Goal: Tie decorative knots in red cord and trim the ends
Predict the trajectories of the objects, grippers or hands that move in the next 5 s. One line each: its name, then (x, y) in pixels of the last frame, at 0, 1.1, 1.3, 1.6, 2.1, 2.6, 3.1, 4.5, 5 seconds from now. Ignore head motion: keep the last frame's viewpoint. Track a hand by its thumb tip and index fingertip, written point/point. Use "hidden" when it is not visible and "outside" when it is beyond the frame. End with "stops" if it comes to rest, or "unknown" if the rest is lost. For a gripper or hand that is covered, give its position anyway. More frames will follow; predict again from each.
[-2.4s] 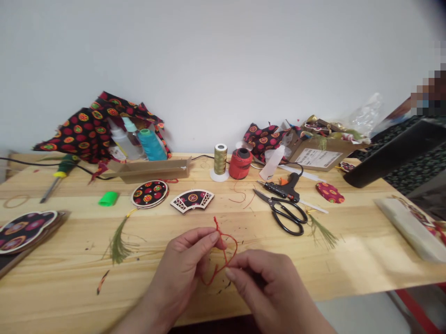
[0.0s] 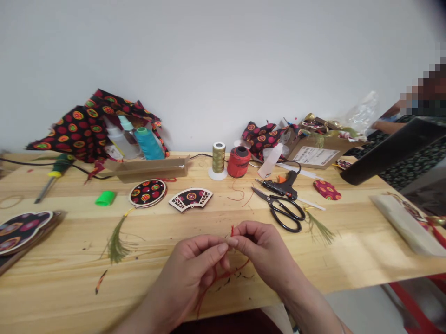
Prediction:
red cord: (231, 247) (233, 248) (229, 247) (224, 278) outside hidden outside (260, 221) (232, 230)
left hand: (227, 245)/(233, 253) (229, 258)/(235, 270) (202, 248)/(199, 258) (205, 266)/(219, 244) outside unknown
right hand: (228, 239)/(233, 245) (230, 232)/(237, 245) (235, 236)/(243, 249) (224, 262)/(232, 277) outside unknown

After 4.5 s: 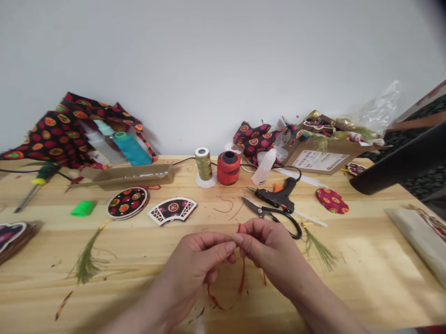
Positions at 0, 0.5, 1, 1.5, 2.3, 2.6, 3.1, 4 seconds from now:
red cord: (239, 250) (204, 260) (200, 225) (192, 226) (190, 230) (192, 233) (199, 228) (196, 228)
left hand: (237, 244)/(243, 244) (205, 256)/(210, 261) (199, 220)/(201, 220) (192, 221)/(191, 223) (192, 223)/(192, 226) (195, 225)/(196, 231) (198, 226)/(197, 235) (196, 223)/(192, 235)
right hand: (233, 235)/(239, 245) (202, 247)/(207, 256) (208, 213)/(209, 225) (196, 239)/(195, 242) (185, 223)/(192, 217) (189, 218)/(197, 223) (202, 215)/(203, 227) (193, 225)/(197, 227)

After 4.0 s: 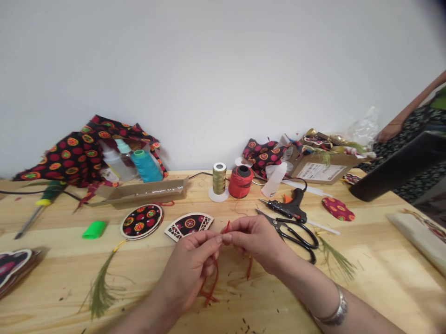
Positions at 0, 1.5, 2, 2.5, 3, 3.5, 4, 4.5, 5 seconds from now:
red cord: (224, 241) (230, 235) (232, 235) (232, 242) (230, 243) (229, 242) (230, 245) (228, 244) (222, 234)
left hand: (224, 236)/(221, 249) (232, 246)/(232, 254) (219, 234)/(224, 245) (217, 232)/(222, 217) (228, 238)/(231, 229) (229, 241)/(234, 239) (232, 243)/(235, 244) (229, 243)/(233, 243) (219, 230)/(219, 231)
right hand: (222, 237)/(224, 239) (231, 225)/(233, 235) (235, 226)/(243, 235) (229, 233)/(235, 242) (230, 234)/(232, 241) (227, 236)/(230, 241) (226, 239)/(233, 241) (224, 236)/(230, 241) (227, 230)/(234, 243)

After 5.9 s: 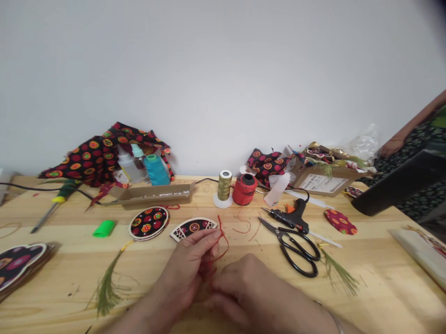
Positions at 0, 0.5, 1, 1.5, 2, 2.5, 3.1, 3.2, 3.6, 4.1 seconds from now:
red cord: (222, 238) (226, 239) (230, 242) (232, 243) (232, 244) (233, 241) (236, 242) (236, 242) (238, 236) (236, 249)
left hand: (222, 232)/(221, 239) (226, 234)/(227, 239) (228, 237)/(231, 241) (230, 238)/(230, 244) (230, 239)/(231, 247) (227, 242)/(226, 248) (237, 255)/(243, 257) (237, 255)/(244, 257) (216, 236)/(221, 252) (224, 238)/(230, 224)
right hand: (216, 306)/(221, 320) (238, 228)/(235, 232) (233, 230)/(230, 245) (230, 240)/(231, 240) (232, 238)/(233, 243) (238, 235)/(236, 240) (237, 232)/(241, 239) (238, 231)/(242, 239) (243, 226)/(249, 235) (233, 241)/(240, 250)

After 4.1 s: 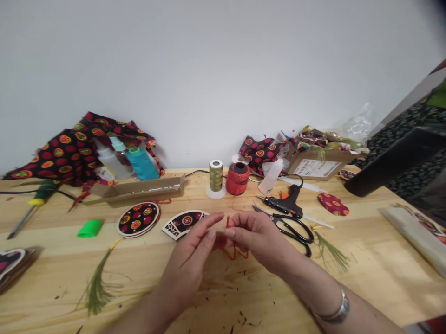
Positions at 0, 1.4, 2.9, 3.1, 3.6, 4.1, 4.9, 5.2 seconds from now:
red cord: (228, 239) (226, 242) (216, 233) (221, 237) (226, 237) (225, 235) (226, 238) (227, 238)
left hand: (215, 230)/(222, 215) (225, 239)/(227, 243) (215, 225)/(209, 239) (218, 228)/(213, 237) (223, 231)/(222, 242) (227, 233)/(225, 242) stops
right hand: (224, 231)/(232, 240) (222, 235)/(226, 237) (218, 254)/(220, 265) (223, 229)/(222, 229) (223, 225)/(223, 229) (226, 219)/(221, 228) (224, 229)/(227, 237) (224, 228)/(231, 240)

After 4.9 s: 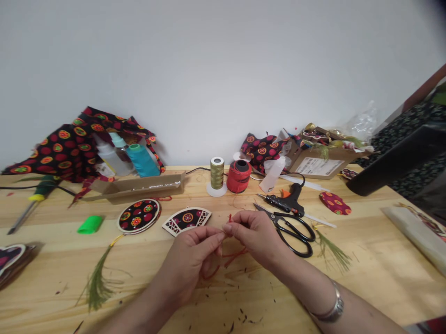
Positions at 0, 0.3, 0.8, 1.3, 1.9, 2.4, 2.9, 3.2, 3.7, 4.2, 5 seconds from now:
red cord: (227, 236) (228, 236) (226, 235) (228, 232) (230, 232) (239, 233) (229, 243) (229, 244) (228, 244) (229, 244) (227, 237)
fan-shaped wood and fabric ornament: (187, 219) (187, 219) (187, 219) (187, 219) (187, 219) (187, 217) (182, 210) stops
left hand: (227, 232)/(227, 242) (227, 234)/(226, 243) (225, 232)/(225, 240) (224, 230)/(226, 236) (231, 242)/(233, 245) (207, 220)/(210, 235) (222, 231)/(230, 222) (227, 232)/(233, 224) (225, 234)/(229, 237) (228, 237)/(231, 239) (223, 233)/(224, 235)
right hand: (224, 227)/(228, 234) (225, 226)/(232, 238) (224, 231)/(226, 235) (229, 226)/(232, 233) (229, 224)/(233, 229) (254, 226)/(256, 229) (223, 233)/(229, 239) (225, 232)/(228, 236) (221, 231)/(229, 234) (223, 233)/(230, 233) (225, 222)/(227, 236)

